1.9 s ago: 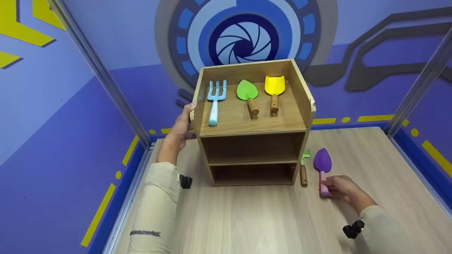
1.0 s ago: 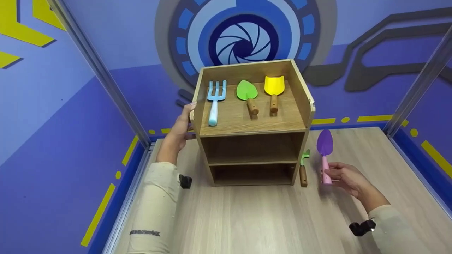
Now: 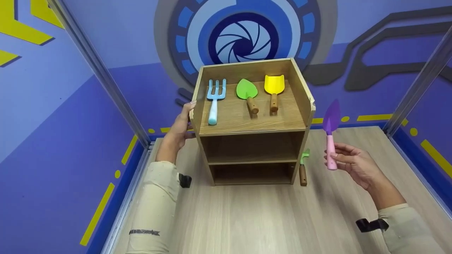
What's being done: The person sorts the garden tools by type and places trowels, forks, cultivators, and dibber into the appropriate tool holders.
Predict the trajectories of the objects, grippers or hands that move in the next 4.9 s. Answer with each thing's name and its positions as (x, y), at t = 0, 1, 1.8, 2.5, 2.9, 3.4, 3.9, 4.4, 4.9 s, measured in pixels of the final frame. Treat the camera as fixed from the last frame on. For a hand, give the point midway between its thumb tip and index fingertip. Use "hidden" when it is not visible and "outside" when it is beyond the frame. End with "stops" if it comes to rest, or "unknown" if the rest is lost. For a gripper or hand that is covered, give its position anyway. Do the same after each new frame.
purple trowel with pink handle: (330, 134) (319, 124) (288, 144) (262, 165) (256, 165) (251, 163) (246, 160) (242, 156) (240, 154)
right hand: (332, 152) (322, 145) (297, 163) (276, 181) (270, 181) (261, 177) (253, 174) (247, 170) (244, 167)

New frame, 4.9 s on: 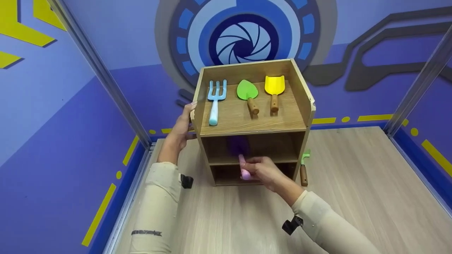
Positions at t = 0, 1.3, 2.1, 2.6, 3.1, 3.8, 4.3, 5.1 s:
purple trowel with pink handle: (241, 155) (239, 152) (238, 149) (238, 146) stops
right hand: (244, 167) (243, 169) (242, 167) (242, 167) (240, 166) (241, 163) (242, 164) (253, 175)

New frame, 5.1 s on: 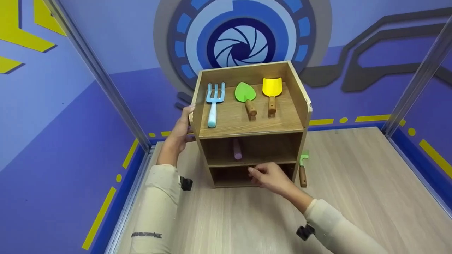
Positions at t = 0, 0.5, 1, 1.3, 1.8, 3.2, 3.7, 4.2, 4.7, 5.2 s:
green hand rake with wooden handle: (302, 167) (302, 167) (302, 167) (302, 167) (301, 167) (300, 168) (302, 171) (302, 174) (302, 178) (305, 177)
right hand: (252, 176) (282, 187) (302, 183) (307, 183) (307, 181) (305, 184) (308, 184) (307, 185) (304, 190) (306, 189)

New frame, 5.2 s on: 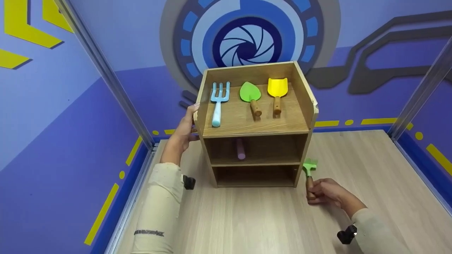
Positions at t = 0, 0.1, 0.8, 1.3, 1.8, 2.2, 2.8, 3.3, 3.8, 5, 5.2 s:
green hand rake with wooden handle: (309, 179) (310, 178) (319, 160) (320, 155) (322, 150) (321, 150) (319, 152) (302, 158) (287, 161) (277, 160) (275, 160)
right hand: (310, 191) (310, 189) (315, 175) (316, 170) (316, 167) (316, 166) (314, 169) (303, 173) (290, 177) (280, 174) (278, 173)

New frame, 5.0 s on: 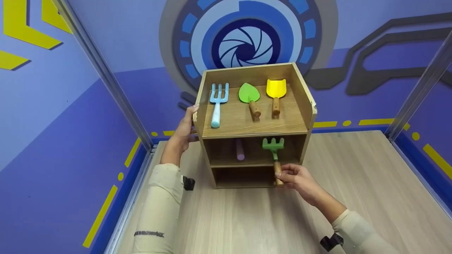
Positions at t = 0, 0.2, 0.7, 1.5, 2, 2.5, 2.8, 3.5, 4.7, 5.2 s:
green hand rake with wooden handle: (276, 160) (274, 161) (273, 157) (272, 156) (271, 154) (270, 151) (270, 150) stops

